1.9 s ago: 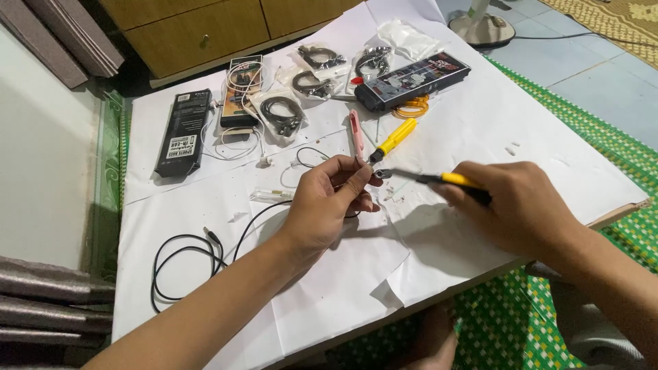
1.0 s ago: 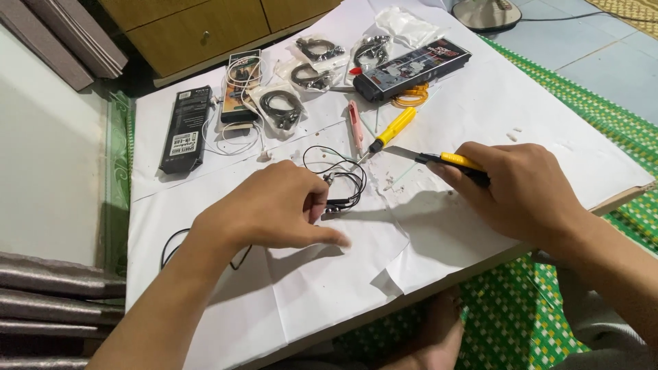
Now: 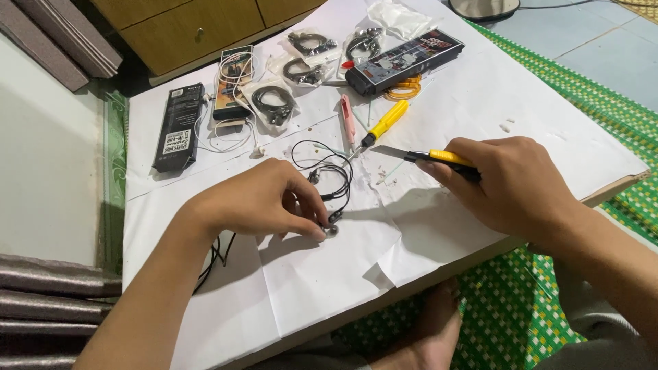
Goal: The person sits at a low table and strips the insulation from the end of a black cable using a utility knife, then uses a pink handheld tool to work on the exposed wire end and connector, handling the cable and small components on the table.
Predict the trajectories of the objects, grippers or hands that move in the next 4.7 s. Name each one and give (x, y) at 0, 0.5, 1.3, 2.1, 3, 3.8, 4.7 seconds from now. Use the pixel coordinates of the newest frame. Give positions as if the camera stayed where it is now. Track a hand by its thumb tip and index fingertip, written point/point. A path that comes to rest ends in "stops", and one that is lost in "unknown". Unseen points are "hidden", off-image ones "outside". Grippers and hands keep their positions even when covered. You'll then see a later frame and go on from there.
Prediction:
yellow and black utility knife: (449, 158) (450, 160) (441, 169) (414, 217) (411, 225) (453, 180) (453, 164)
black wired earphones: (325, 197) (264, 197) stops
small detached metallic earbud: (314, 177) (314, 177) (314, 149) (374, 189) (377, 190) (378, 186) (371, 181)
left hand: (317, 241)/(318, 235) (325, 181)/(323, 183) (307, 157)/(312, 153) (358, 198)/(369, 191) (377, 178)/(374, 198) (368, 169)/(385, 185) (362, 168)/(370, 192)
right hand: (428, 166)/(452, 176) (430, 168)/(452, 177) (424, 177)/(444, 183) (419, 227)/(395, 197) (413, 232)/(389, 194) (429, 194)/(443, 196) (433, 172)/(446, 188)

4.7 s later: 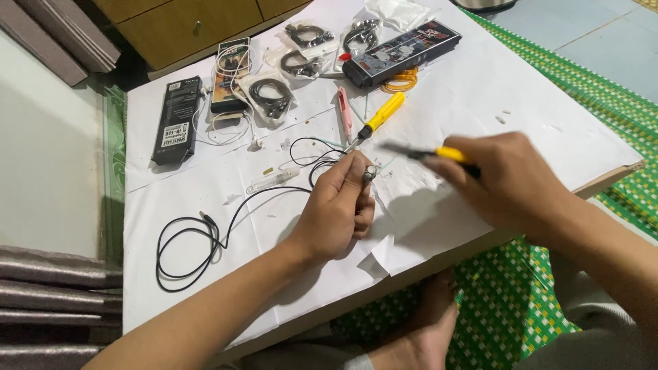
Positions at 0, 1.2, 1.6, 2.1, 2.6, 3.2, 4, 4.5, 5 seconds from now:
yellow and black utility knife: (452, 155) (441, 174) (453, 157) (449, 161) (454, 158) (451, 171) (444, 173) (433, 178) (434, 180)
small detached metallic earbud: (369, 173) (368, 176) (371, 174) (371, 175) (374, 178) (370, 183) (369, 179) (366, 182) (366, 187)
left hand: (360, 160)/(368, 184) (365, 162)/(365, 193) (367, 162)/(362, 198) (367, 162)/(365, 193) (373, 165)/(368, 199) (368, 165)/(371, 199) (367, 161)/(371, 196) (367, 161)/(364, 196) (368, 165)/(370, 194)
right hand: (432, 164)/(445, 180) (422, 186)/(430, 192) (432, 165)/(453, 183) (429, 169)/(450, 185) (431, 169)/(449, 183) (432, 185)/(440, 191) (422, 184)/(435, 191) (411, 191)/(430, 208) (412, 193)/(429, 209)

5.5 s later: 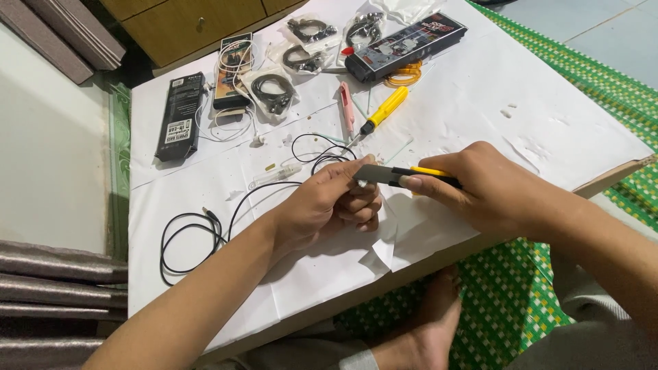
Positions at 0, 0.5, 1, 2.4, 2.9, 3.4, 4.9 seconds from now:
yellow and black utility knife: (431, 174) (428, 175) (429, 172) (429, 173) (432, 174) (447, 169) (440, 173)
small detached metallic earbud: (362, 182) (361, 183) (363, 177) (359, 175) (360, 168) (362, 169) (363, 174)
left hand: (366, 159)/(367, 194) (369, 162)/(356, 198) (363, 152)/(368, 188) (365, 152)/(402, 167) (362, 152)/(402, 170) (362, 157)/(396, 176) (366, 158)/(386, 191)
right hand: (412, 185)/(422, 197) (408, 187)/(418, 201) (410, 184)/(418, 197) (412, 185)/(429, 209) (413, 184)/(434, 217) (422, 178)/(438, 207) (417, 185)/(448, 217)

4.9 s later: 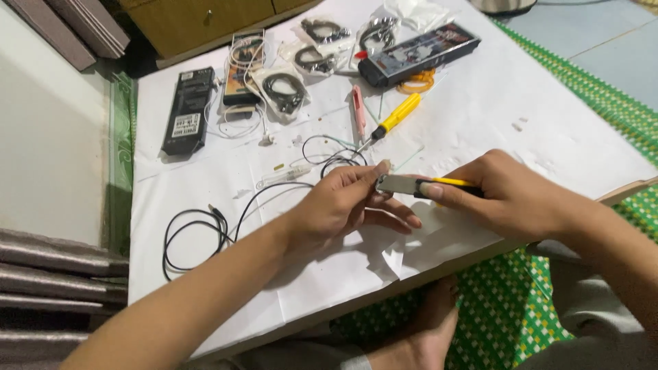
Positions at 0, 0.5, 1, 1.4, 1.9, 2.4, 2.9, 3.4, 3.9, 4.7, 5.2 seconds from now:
yellow and black utility knife: (454, 184) (470, 163) (470, 157) (487, 142) (438, 252) (433, 249) (439, 246) (468, 219) (505, 149) (508, 134) (476, 168)
small detached metallic earbud: (380, 182) (410, 180) (395, 170) (395, 170) (391, 165) (393, 165) (396, 165) (400, 170) (401, 170) (406, 170) (405, 177)
left hand: (384, 166)/(402, 200) (409, 174)/(432, 187) (393, 158)/(403, 186) (392, 155)/(400, 189) (384, 149)/(396, 182) (391, 153)/(403, 182) (394, 153)/(404, 184) (395, 150)/(405, 184) (399, 153)/(406, 186) (403, 157)/(408, 188) (404, 163)/(404, 198)
right hand: (431, 195)/(460, 228) (446, 174)/(459, 193) (443, 170)/(453, 174) (460, 149)/(474, 155) (427, 269)/(405, 171) (425, 263)/(397, 175) (424, 260)/(403, 169) (437, 245)/(428, 192) (480, 167)/(493, 188) (484, 148)/(493, 156) (453, 185)/(465, 188)

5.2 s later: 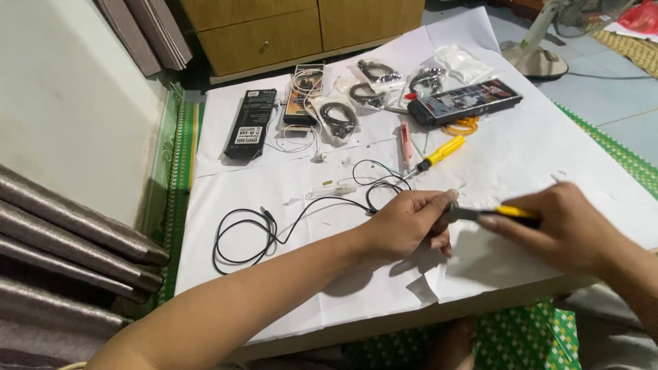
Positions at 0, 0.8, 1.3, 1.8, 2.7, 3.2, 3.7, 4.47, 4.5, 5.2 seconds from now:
yellow and black utility knife: (513, 213) (503, 211) (505, 193) (521, 184) (502, 208) (513, 198) (510, 180) (523, 194) (523, 197) (542, 194)
small detached metallic earbud: (452, 209) (446, 209) (442, 205) (445, 206) (450, 203) (447, 204) (447, 206) (444, 189) stops
left hand: (453, 196)/(449, 228) (449, 196)/(447, 226) (436, 192)/(449, 217) (446, 192)/(446, 222) (452, 189)/(451, 222) (451, 187)/(448, 218) (448, 193)/(444, 224) (437, 181)/(449, 196) stops
right hand: (490, 226)/(500, 230) (478, 224)/(488, 229) (476, 202)/(493, 216) (494, 189)/(504, 202) (474, 214)/(505, 235) (481, 205)/(512, 225) (492, 184)/(501, 194) (501, 201)/(504, 208) (501, 203)/(502, 206) (518, 192)/(524, 223)

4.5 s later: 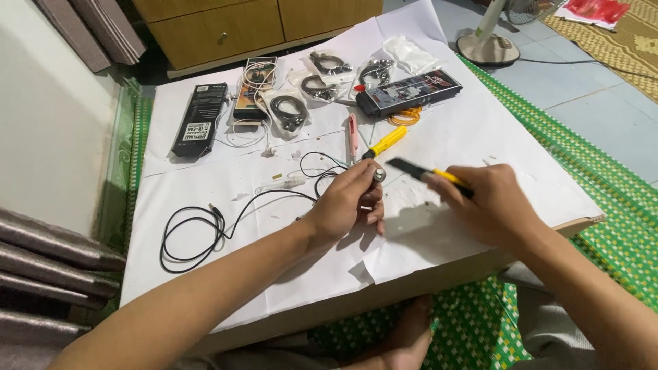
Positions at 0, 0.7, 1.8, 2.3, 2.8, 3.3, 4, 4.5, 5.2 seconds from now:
yellow and black utility knife: (450, 179) (465, 174) (445, 186) (439, 189) (441, 187) (456, 182) (454, 186) (439, 166) (448, 180)
small detached metallic earbud: (379, 175) (381, 177) (382, 180) (376, 182) (376, 181) (381, 180) (380, 181) (367, 171) (214, 104)
left hand: (373, 167)/(385, 181) (371, 169)/(388, 182) (373, 169)/(386, 189) (372, 170)/(388, 187) (375, 172)/(386, 185) (376, 171)/(386, 188) (376, 172)/(385, 188) (361, 160)/(371, 181) (208, 108)/(227, 137)
right hand: (431, 185)/(435, 188) (442, 174)/(451, 202) (424, 185)/(449, 219) (421, 196)/(444, 218) (424, 194)/(440, 213) (436, 192)/(444, 212) (440, 194)/(455, 212) (429, 163)/(430, 145) (310, 171)/(283, 149)

